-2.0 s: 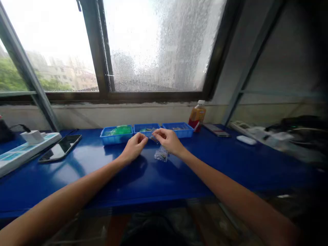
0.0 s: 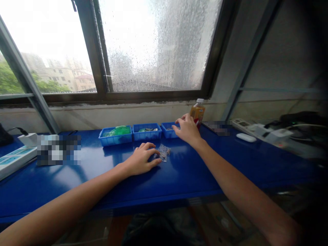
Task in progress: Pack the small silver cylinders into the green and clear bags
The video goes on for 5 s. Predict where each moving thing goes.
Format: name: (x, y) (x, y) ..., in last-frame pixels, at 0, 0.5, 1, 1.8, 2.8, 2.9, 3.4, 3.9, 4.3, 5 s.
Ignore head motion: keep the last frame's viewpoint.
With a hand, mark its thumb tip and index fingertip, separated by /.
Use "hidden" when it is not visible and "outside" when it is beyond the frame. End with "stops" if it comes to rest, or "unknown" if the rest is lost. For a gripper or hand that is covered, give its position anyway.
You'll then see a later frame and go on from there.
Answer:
small clear bag: (165, 150) (164, 152) (163, 147) (149, 139) hidden hidden hidden hidden hidden hidden
small clear bag: (162, 156) (162, 156) (162, 156) (162, 156) (162, 156) (159, 153) (156, 152) (156, 144) (150, 141) (146, 140)
small green bag: hidden hidden hidden (143, 130) (143, 126) (137, 117) (118, 128) hidden hidden hidden
left hand: (161, 161)/(161, 154) (158, 160)/(159, 155) (157, 156)/(158, 154) (149, 140)/(148, 140) (145, 119)/(143, 117) (136, 109)/(132, 110) (115, 132)/(115, 134) (132, 133)/(132, 132) (152, 141)/(149, 142) (145, 137)/(146, 144)
right hand: (173, 124)/(175, 123) (164, 151)/(163, 151) (161, 143)/(158, 141) (150, 137)/(150, 143) (152, 151)/(151, 146) (152, 154)/(152, 150) (155, 158)/(153, 151) (155, 150)/(152, 147) (149, 144)/(151, 144) (151, 141)/(148, 142)

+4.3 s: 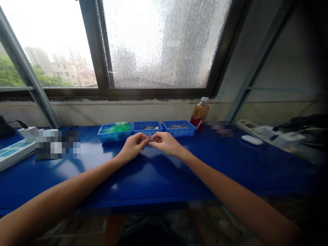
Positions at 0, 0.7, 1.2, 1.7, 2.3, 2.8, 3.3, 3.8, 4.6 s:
blue plastic tray: (147, 128) (147, 128) (147, 128) (147, 128) (147, 128) (146, 132) (155, 129) (157, 131) (150, 134)
blue plastic tray: (179, 128) (179, 128) (179, 128) (179, 128) (176, 128) (175, 129) (175, 126) (177, 134) (176, 137)
small clear bag: (149, 140) (145, 138) (147, 141) (142, 136) (175, 125) hidden hidden hidden hidden
pile of small silver cylinders: (151, 128) (151, 128) (151, 128) (151, 128) (151, 128) (151, 132) (155, 137) (155, 138) (150, 137)
left hand: (151, 140)/(149, 141) (145, 135)/(145, 142) (149, 146)/(150, 144) (143, 138)/(143, 136) (148, 147)/(150, 146) (150, 137)/(147, 134) (156, 152)/(152, 140) (153, 149)/(151, 144) (145, 148)/(145, 143)
right hand: (149, 142)/(150, 143) (150, 139)/(147, 141) (150, 138)/(148, 142) (145, 138)/(145, 141) (169, 125)/(175, 121) (174, 125)/(178, 135) (182, 128)/(181, 129) (182, 137)/(181, 131) (189, 142)/(185, 140)

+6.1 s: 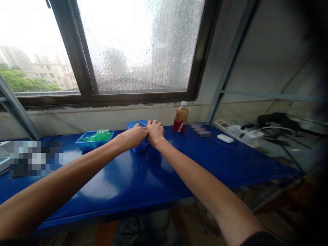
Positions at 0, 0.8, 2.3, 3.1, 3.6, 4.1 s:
blue plastic tray: (136, 135) (125, 132) (128, 133) (139, 122) (134, 123) (132, 129)
blue plastic tray: (147, 130) (139, 132) (158, 129) (163, 129) stops
left hand: (142, 136)/(147, 138) (132, 140)/(127, 132) (122, 143)/(128, 135) (131, 116)/(132, 115) (144, 122)/(142, 118) (139, 132)/(137, 135)
right hand: (152, 125)/(151, 125) (142, 138)/(140, 127) (171, 131)/(166, 119) (172, 125)/(174, 122) (168, 126)/(169, 125) (171, 124)/(172, 124)

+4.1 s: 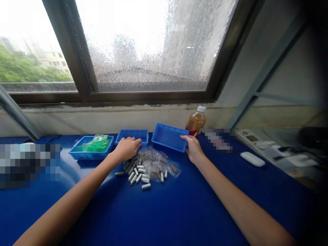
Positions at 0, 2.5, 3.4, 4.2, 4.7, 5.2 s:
blue plastic tray: (170, 138) (164, 140) (164, 141) stops
bunch of green bags: (97, 144) (100, 143) (110, 142) (137, 163) stops
left hand: (141, 143)/(139, 144) (99, 147)/(100, 138) (113, 135)/(111, 129) (109, 140)/(105, 139) (107, 147)/(99, 137) (105, 144)/(103, 138)
right hand: (181, 134)/(182, 134) (175, 136)/(175, 135) stops

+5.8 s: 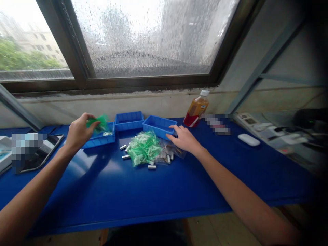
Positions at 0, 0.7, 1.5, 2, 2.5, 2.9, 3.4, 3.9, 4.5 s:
blue plastic tray: (129, 121) (129, 121) (129, 121) (129, 121) (129, 121) (129, 121) (129, 121) (129, 121) (131, 127)
blue plastic tray: (159, 127) (167, 143) (169, 168) stops
blue plastic tray: (98, 137) (98, 137) (98, 137) (98, 137) (98, 137) (98, 137) (98, 137) (98, 137) (92, 140)
bunch of green bags: (143, 148) (143, 148) (140, 157) (141, 158) (141, 158) (133, 159) (131, 179) stops
bunch of green bags: (99, 124) (180, 226) stops
small green bag: hidden hidden hidden hidden hidden (146, 140) (138, 141) (145, 140) (159, 129)
left hand: (101, 123)/(96, 119) (166, 153)/(157, 134) (130, 149)/(129, 143) (133, 151)/(130, 146) (131, 148)/(130, 142) (140, 144)/(138, 137) (133, 141)/(133, 141) (141, 145)/(143, 145) (129, 131)/(128, 128)
right hand: (167, 135)/(168, 128) (173, 131)/(172, 126) (157, 144)/(155, 142) unknown

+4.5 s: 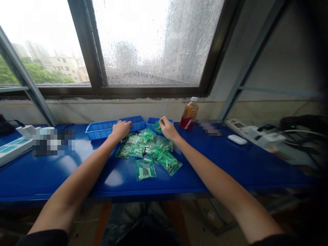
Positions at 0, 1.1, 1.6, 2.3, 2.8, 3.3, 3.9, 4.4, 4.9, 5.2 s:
blue plastic tray: (156, 124) (159, 127) (163, 127) stops
small green bag: (158, 126) (167, 119) (164, 124) (163, 126) (164, 123) (148, 122) (148, 126) (105, 115) hidden hidden
left hand: (132, 126)/(132, 125) (137, 127)/(137, 125) (132, 132)/(136, 129) (133, 132)/(136, 130) (135, 133)/(138, 131) (146, 125)/(147, 125) (142, 121)/(144, 127) (104, 116)/(102, 116) (124, 129)/(125, 131) (120, 141)/(125, 139)
right hand: (160, 122)/(159, 123) (169, 119)/(166, 118) (167, 122)/(165, 121) (164, 126)/(162, 125) (166, 123)/(164, 123) (152, 130)/(148, 127) (151, 128)/(145, 124) (150, 132)/(146, 131) (147, 136)/(145, 136) (145, 139)/(142, 138)

